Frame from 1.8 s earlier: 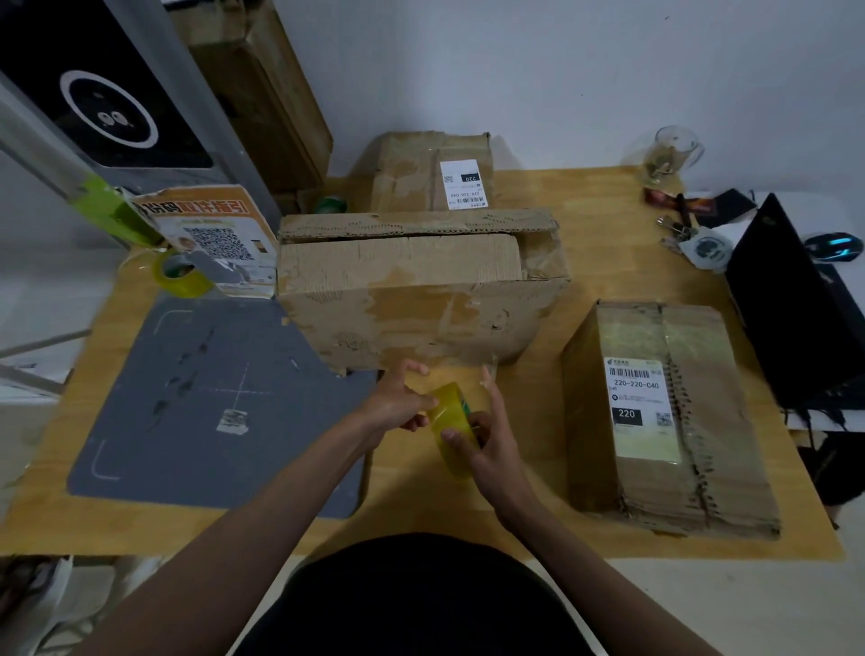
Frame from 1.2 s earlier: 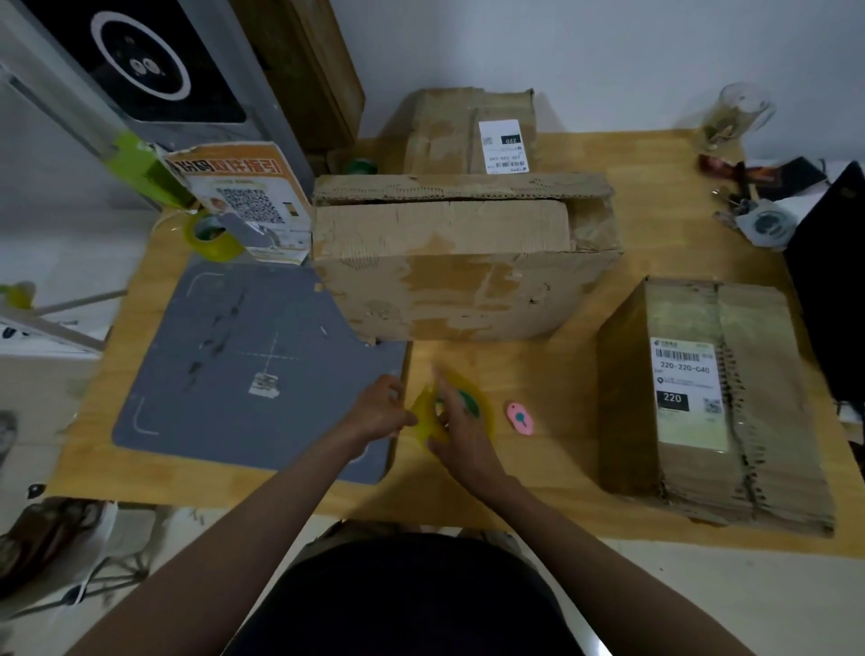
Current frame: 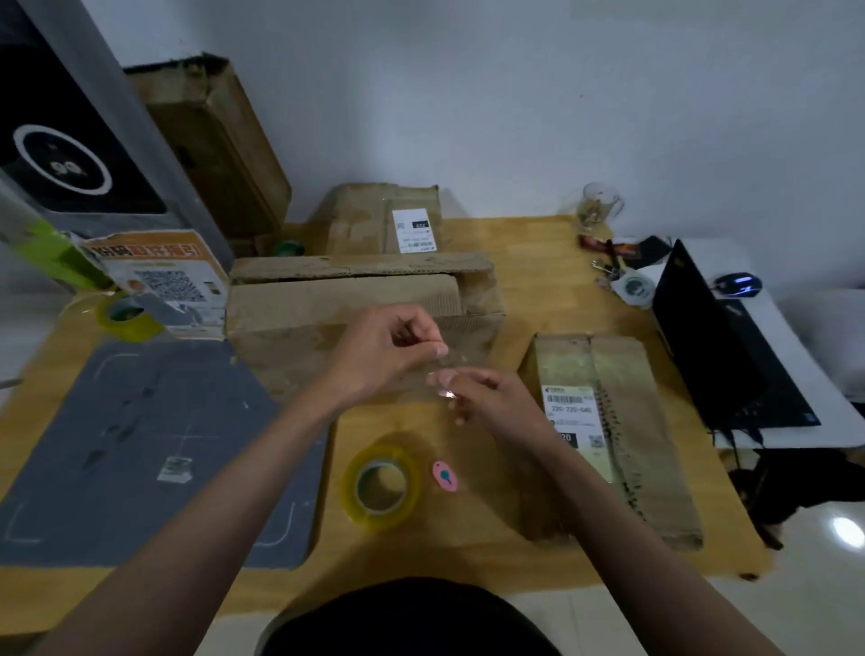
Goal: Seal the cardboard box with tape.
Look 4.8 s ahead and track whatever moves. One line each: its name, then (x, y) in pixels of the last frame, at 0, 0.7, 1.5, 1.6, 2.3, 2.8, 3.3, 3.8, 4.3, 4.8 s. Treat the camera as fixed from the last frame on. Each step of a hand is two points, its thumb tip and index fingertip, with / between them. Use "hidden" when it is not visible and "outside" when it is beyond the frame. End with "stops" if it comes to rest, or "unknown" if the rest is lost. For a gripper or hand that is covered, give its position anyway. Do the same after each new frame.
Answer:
small piece of clear tape: (445, 383) (472, 304) (477, 296) (476, 297) (477, 308) (475, 304) (472, 307) (471, 302) (472, 297) (474, 306)
left hand: (445, 349)/(438, 347) (466, 291)/(454, 288) (467, 292)/(459, 288) (468, 297)/(460, 292) (472, 317)/(464, 308) (468, 318)/(459, 296) (470, 315)/(441, 264) (474, 301)/(460, 280) (466, 276)/(445, 280) (470, 306)/(458, 303)
right hand: (445, 375)/(430, 380) (478, 314)/(483, 306) (487, 291)/(489, 283) (484, 299)/(490, 288) (485, 316)/(491, 296) (484, 310)/(487, 273) (481, 303)/(485, 272) (473, 299)/(479, 278) (483, 287)/(495, 264) (482, 295)/(498, 272)

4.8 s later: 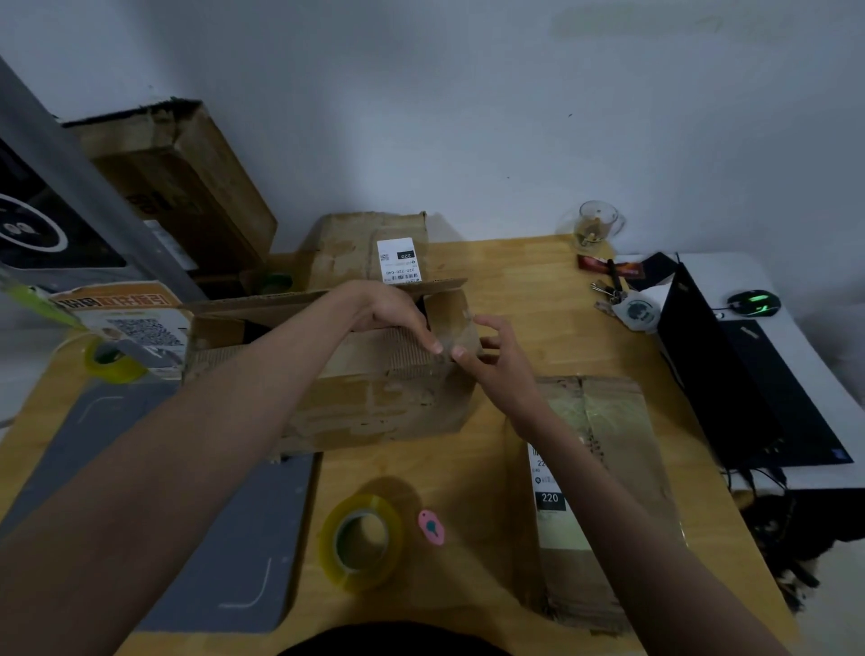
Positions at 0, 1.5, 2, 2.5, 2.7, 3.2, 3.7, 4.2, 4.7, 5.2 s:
yellow packing tape roll: (361, 541) (361, 541) (361, 541) (361, 541) (361, 541) (361, 541) (352, 541) (352, 517) (391, 491) (444, 483)
left hand: (442, 356)/(433, 349) (433, 330)/(425, 327) (440, 364)/(428, 345) (440, 362)/(430, 348) (434, 341)/(424, 338) (409, 346)/(407, 313) (400, 377)/(394, 323) (315, 427)/(321, 422) (371, 437)/(366, 433) (409, 316)/(403, 318)
right hand: (454, 344)/(473, 316) (445, 344)/(470, 322) (446, 345)/(469, 323) (446, 349)/(470, 323) (452, 351)/(468, 324) (473, 367)/(490, 348) (360, 587)/(366, 561) (353, 557)/(362, 523) (395, 530)/(407, 513) (451, 456)/(451, 465)

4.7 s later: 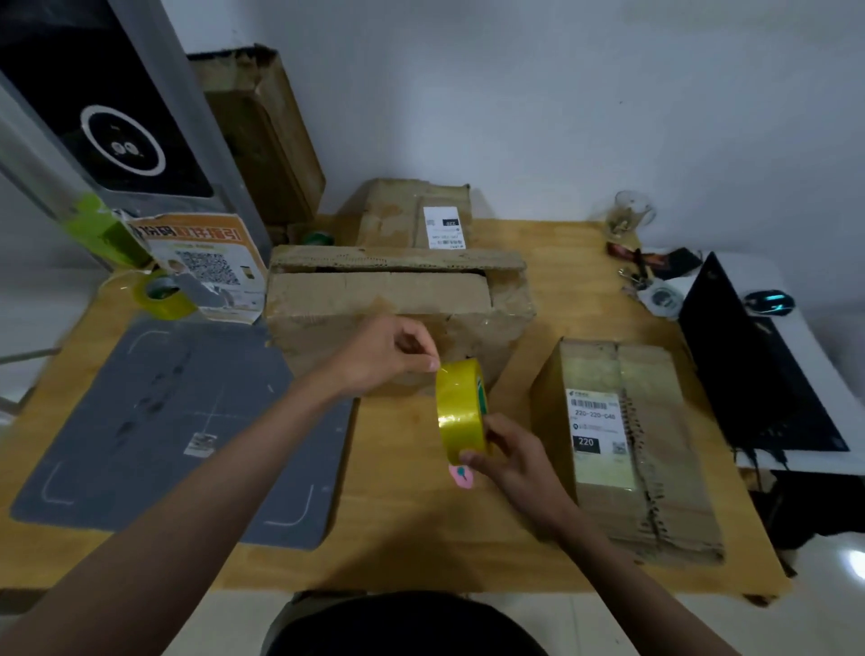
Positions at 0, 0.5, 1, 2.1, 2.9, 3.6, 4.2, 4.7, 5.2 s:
yellow packing tape roll: (461, 410) (515, 403) (532, 374) (519, 359) (517, 362) (516, 362) (494, 403) (495, 390) (501, 372)
left hand: (440, 366)/(437, 362) (488, 257)/(487, 257) (484, 211)/(486, 218) (481, 241)/(485, 242) (514, 288)/(515, 253) (496, 315)/(512, 267) (496, 313)/(513, 265) (477, 323)/(508, 252) (475, 303)/(507, 241)
right hand: (459, 446)/(467, 436) (520, 381)/(512, 394) (532, 337)/(518, 381) (515, 345)/(503, 360) (512, 348)/(498, 363) (505, 372)/(498, 376) (494, 375)/(491, 399) (488, 356)/(487, 381) (485, 405)/(500, 391)

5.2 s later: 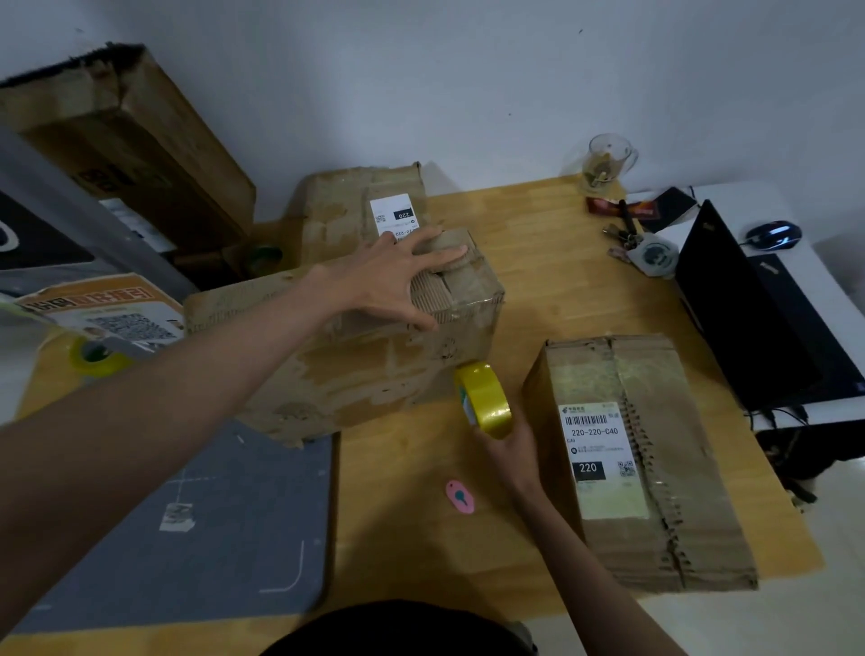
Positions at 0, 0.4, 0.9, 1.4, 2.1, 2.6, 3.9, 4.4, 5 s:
flat brown cardboard box: (351, 338) (344, 355) (365, 367) (333, 426) (259, 520) (253, 515) (258, 506) (252, 506) (249, 505)
yellow packing tape roll: (482, 398) (491, 390) (494, 397) (481, 380) (299, 410) (260, 404) (303, 383) (308, 399) (320, 393)
left hand: (437, 327)/(465, 245) (435, 316)/(438, 231) (439, 355)/(443, 266) (382, 362)/(353, 270) (184, 452)/(194, 435) (209, 422)/(202, 430) (247, 432)/(210, 391) (247, 435)/(220, 389) (289, 444)/(259, 392)
right hand: (471, 432)/(485, 414) (482, 412)/(500, 395) (483, 419)/(502, 396) (468, 397)/(490, 381) (291, 427)/(301, 385) (269, 431)/(272, 379) (327, 394)/(294, 355) (333, 400)/(288, 358) (324, 411)/(324, 343)

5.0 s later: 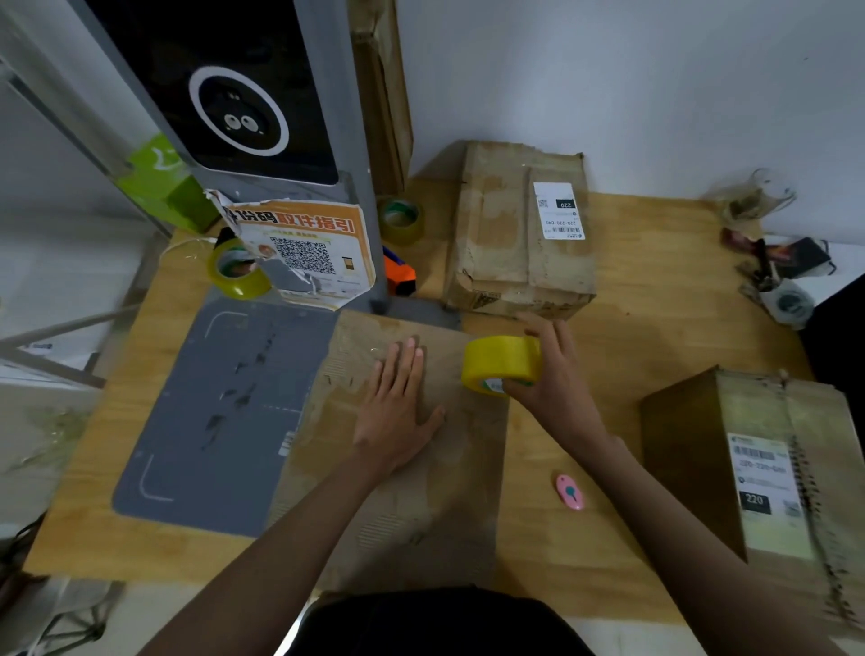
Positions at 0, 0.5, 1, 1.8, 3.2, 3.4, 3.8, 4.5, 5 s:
flat brown cardboard box: (399, 453) (399, 455) (404, 454) (381, 455) (272, 485) (282, 479) (261, 485) (278, 490) (267, 486)
yellow packing tape roll: (501, 365) (553, 370) (542, 391) (544, 369) (398, 282) (455, 304) (418, 342) (441, 337) (327, 320)
left hand: (442, 405)/(416, 348) (439, 406)/(412, 349) (423, 388)/(405, 342) (330, 337)/(327, 357) (287, 367)/(289, 283) (297, 366)/(297, 281) (286, 330)/(291, 273) (304, 297)/(318, 264) (263, 297)/(243, 300)
right hand: (500, 383)/(520, 318) (569, 379)/(577, 346) (559, 411)/(563, 377) (564, 382)/(586, 353) (406, 295)/(415, 237) (467, 320)/(471, 263) (429, 349)/(434, 312) (452, 342)/(458, 312) (344, 331)/(331, 274)

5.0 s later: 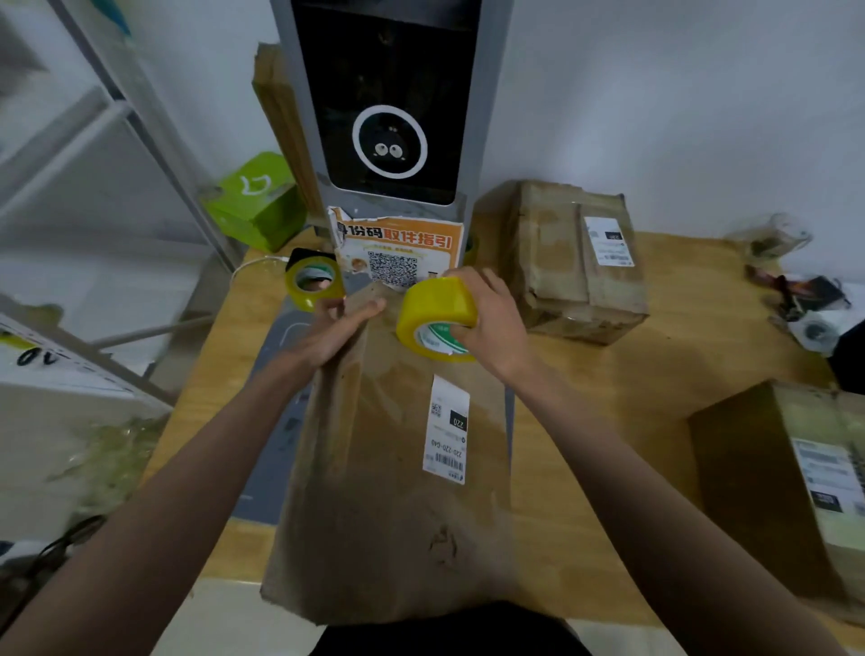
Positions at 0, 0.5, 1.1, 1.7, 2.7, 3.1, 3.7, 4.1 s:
flat brown cardboard box: (403, 460) (410, 459) (418, 461) (414, 450) (410, 448) (446, 436) (454, 477) (437, 468)
yellow packing tape roll: (439, 319) (426, 319) (554, 367) (534, 377) (541, 363) (586, 327) (478, 277) (448, 270)
left hand: (385, 297)/(349, 304) (374, 302)/(358, 318) (359, 321)/(354, 336) (353, 322)/(355, 342) (333, 342)/(353, 354) (371, 322)/(388, 344) (408, 310)/(410, 282) (459, 338)/(453, 288)
right hand: (453, 330)/(446, 279) (446, 337)/(457, 294) (584, 387)/(578, 350) (561, 395)/(551, 357) (504, 372)/(485, 383) (555, 341)/(552, 341) (494, 290)/(499, 302) (465, 285)/(476, 276)

